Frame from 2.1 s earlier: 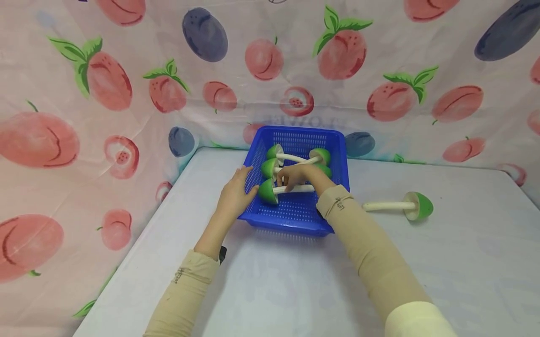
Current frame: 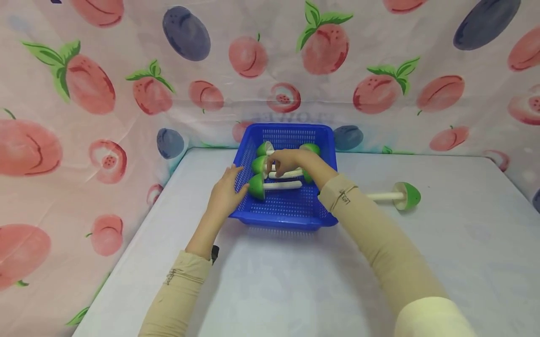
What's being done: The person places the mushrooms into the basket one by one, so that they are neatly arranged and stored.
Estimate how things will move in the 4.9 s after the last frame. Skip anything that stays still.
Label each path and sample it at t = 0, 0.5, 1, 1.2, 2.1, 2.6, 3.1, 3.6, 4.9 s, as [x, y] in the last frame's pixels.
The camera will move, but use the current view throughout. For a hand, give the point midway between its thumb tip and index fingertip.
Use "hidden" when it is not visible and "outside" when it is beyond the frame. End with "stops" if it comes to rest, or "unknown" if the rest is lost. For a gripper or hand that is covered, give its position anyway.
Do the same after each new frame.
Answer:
right hand: [275, 174] [288, 172] [314, 176] [325, 178] [365, 188] [393, 185] [407, 180] [406, 176] [399, 185]

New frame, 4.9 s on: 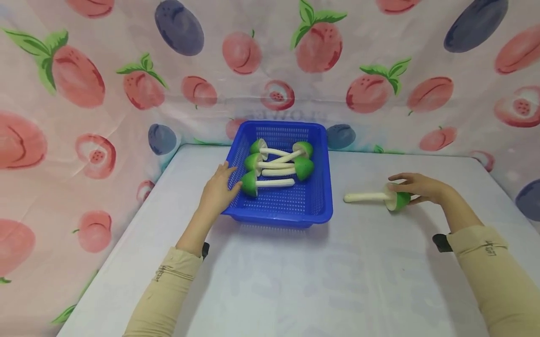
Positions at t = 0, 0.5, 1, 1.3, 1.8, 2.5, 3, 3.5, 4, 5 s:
green-capped toy mushroom with white stem: [381, 197] [383, 198] [386, 202] [388, 204] [388, 205] [383, 192] [386, 178] [371, 171] [329, 172] [298, 176]
right hand: [389, 184] [389, 189] [388, 195] [388, 198] [388, 199] [387, 187] [388, 176] [369, 166] [338, 165] [304, 171]

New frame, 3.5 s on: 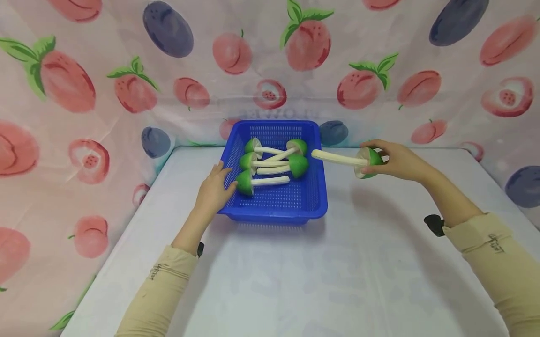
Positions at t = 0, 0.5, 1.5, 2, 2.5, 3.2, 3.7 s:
green-capped toy mushroom with white stem: [354, 162] [322, 164] [291, 171] [284, 182] [280, 188] [280, 190] hidden
right hand: [361, 160] [330, 161] [298, 168] [289, 178] [288, 183] [288, 188] unknown

